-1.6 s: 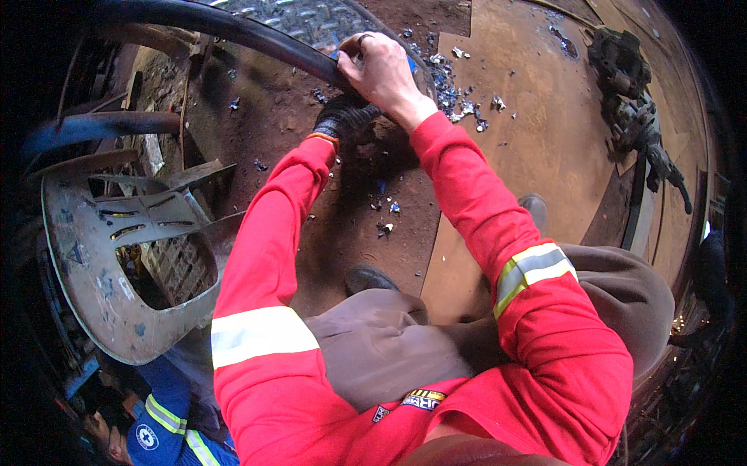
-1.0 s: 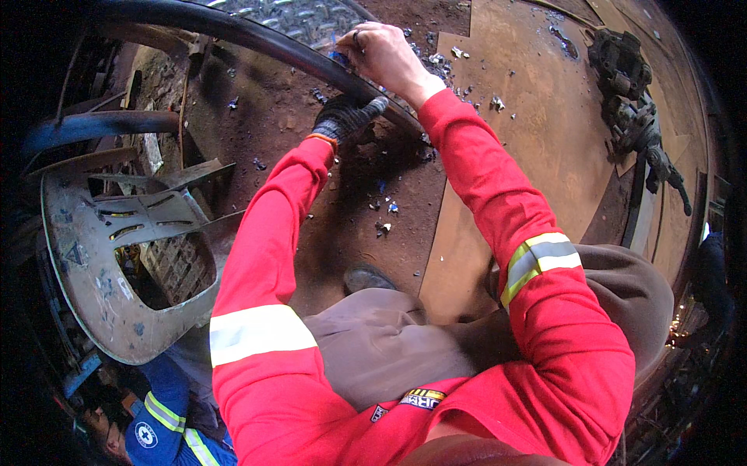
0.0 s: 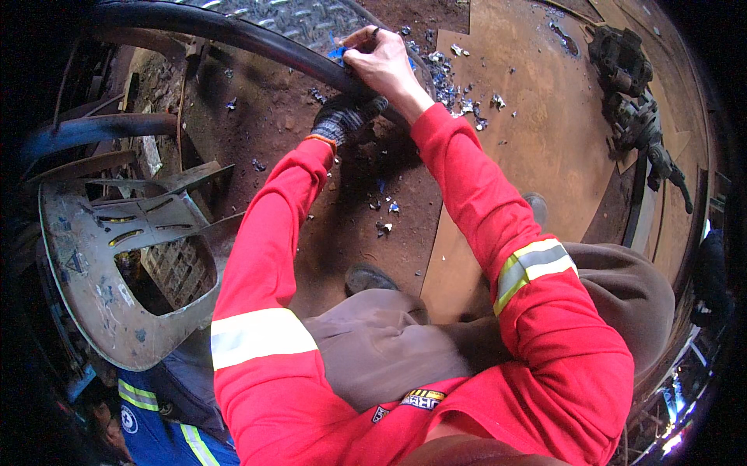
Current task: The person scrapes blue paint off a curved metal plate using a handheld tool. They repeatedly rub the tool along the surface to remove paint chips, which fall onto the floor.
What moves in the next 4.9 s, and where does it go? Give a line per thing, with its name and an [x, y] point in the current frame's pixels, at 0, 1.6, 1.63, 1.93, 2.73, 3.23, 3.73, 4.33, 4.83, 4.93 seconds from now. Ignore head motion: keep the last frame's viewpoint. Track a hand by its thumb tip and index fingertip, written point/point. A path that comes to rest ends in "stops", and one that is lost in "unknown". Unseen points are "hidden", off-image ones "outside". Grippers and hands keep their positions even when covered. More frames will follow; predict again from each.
small handheld scraper: [366, 44] [362, 49] [362, 49] [344, 51] [351, 56] [343, 52] [361, 48] [350, 52] [353, 55] [361, 64]
left hand: [376, 97]/[374, 83] [381, 112]/[376, 95] [382, 113]/[377, 95] [383, 114]/[379, 94] [384, 111]/[380, 88] [384, 109]/[374, 93] [383, 106]/[370, 89] [382, 106]/[372, 101] stops
right hand: [341, 52]/[346, 46] [341, 53]/[346, 46] [344, 50]/[348, 43] [332, 56]/[345, 51] [338, 57]/[341, 49] [338, 62]/[345, 50] [345, 56]/[347, 48] [345, 61]/[342, 47] [346, 70]/[350, 54] [355, 74]/[354, 59]

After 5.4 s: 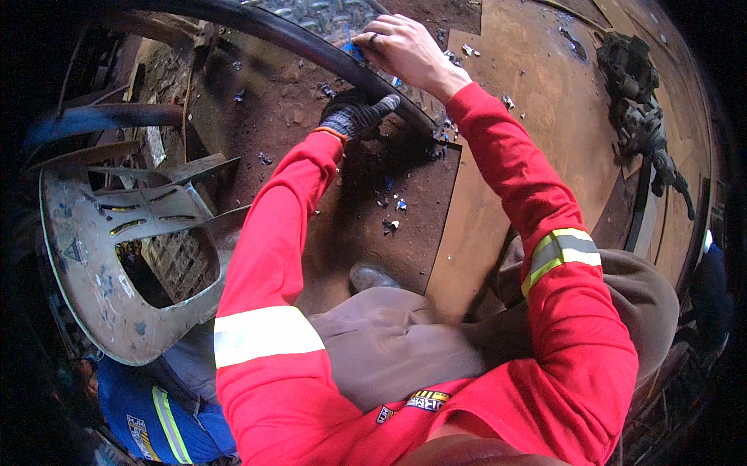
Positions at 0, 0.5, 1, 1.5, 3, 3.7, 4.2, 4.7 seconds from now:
small handheld scraper: [370, 49] [371, 54] [377, 50] [373, 49] [374, 57] [372, 92] [373, 60] [365, 53]
left hand: [397, 103]/[380, 100] [397, 104]/[380, 103] [397, 104]/[381, 101] [398, 108]/[384, 101] [377, 117]/[378, 101] [382, 115]/[380, 100] [381, 114]/[385, 95] [383, 105]/[385, 90]
right hand: [366, 52]/[356, 40] [363, 68]/[360, 46] [372, 53]/[360, 39] [363, 59]/[368, 45] [363, 54]/[365, 50] [358, 91]/[360, 85] [358, 59]/[363, 52] [354, 60]/[365, 59]

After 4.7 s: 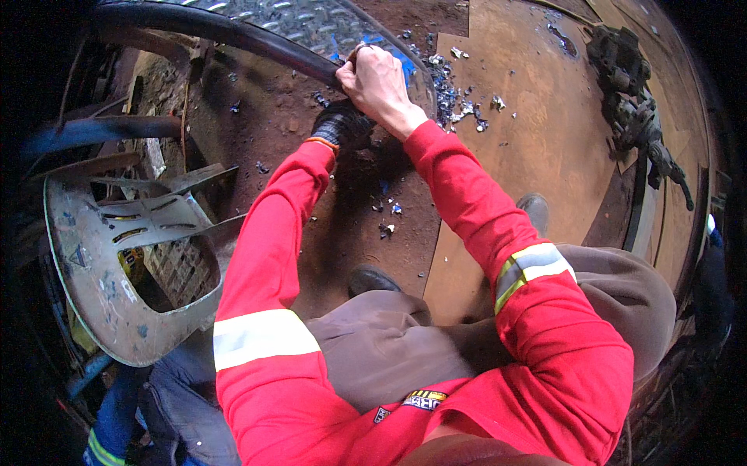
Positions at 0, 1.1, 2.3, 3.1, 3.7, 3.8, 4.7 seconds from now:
small handheld scraper: [354, 61] [367, 69] [358, 65] [346, 54] [351, 47] [360, 50] [343, 50]
left hand: [376, 111]/[377, 96] [373, 107]/[378, 94] [383, 120]/[374, 107] [383, 120]/[371, 111] [384, 121]/[374, 107] [393, 118]/[380, 108] [381, 123]/[373, 108]
right hand: [343, 68]/[354, 66] [348, 67]/[352, 66] [352, 72]/[358, 67] [343, 63]/[352, 59] [331, 52]/[333, 64] [343, 35]/[343, 48] [332, 59]/[342, 62]

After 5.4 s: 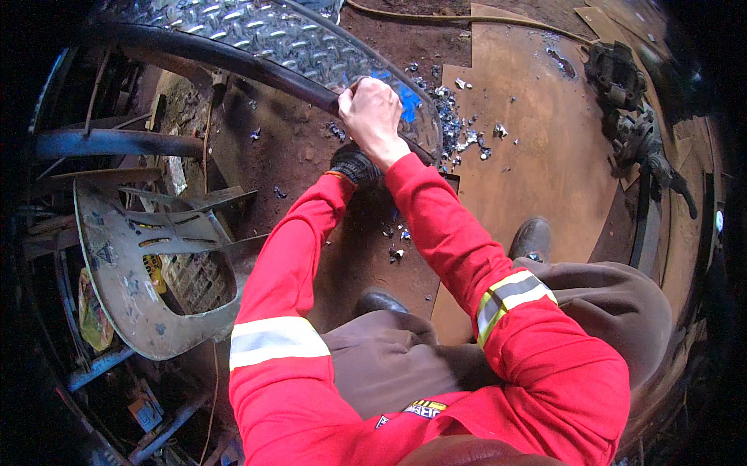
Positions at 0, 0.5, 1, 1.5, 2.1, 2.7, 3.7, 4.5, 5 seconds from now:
small handheld scraper: [354, 89] [359, 85] [384, 37] [353, 89] [345, 89] [401, 113] [408, 126] stops
left hand: [389, 153]/[380, 141] [393, 156]/[382, 146] [391, 160]/[379, 151] [387, 148]/[384, 135] [389, 154]/[382, 142] [386, 163]/[372, 154] [388, 167]/[376, 158] stops
right hand: [345, 91]/[354, 92] [344, 91]/[350, 103] [361, 41]/[372, 53] [344, 94]/[354, 91] [335, 94]/[347, 97] [390, 110]/[393, 103] [404, 120]/[406, 118] [406, 118]/[404, 113] [412, 111]/[409, 106]

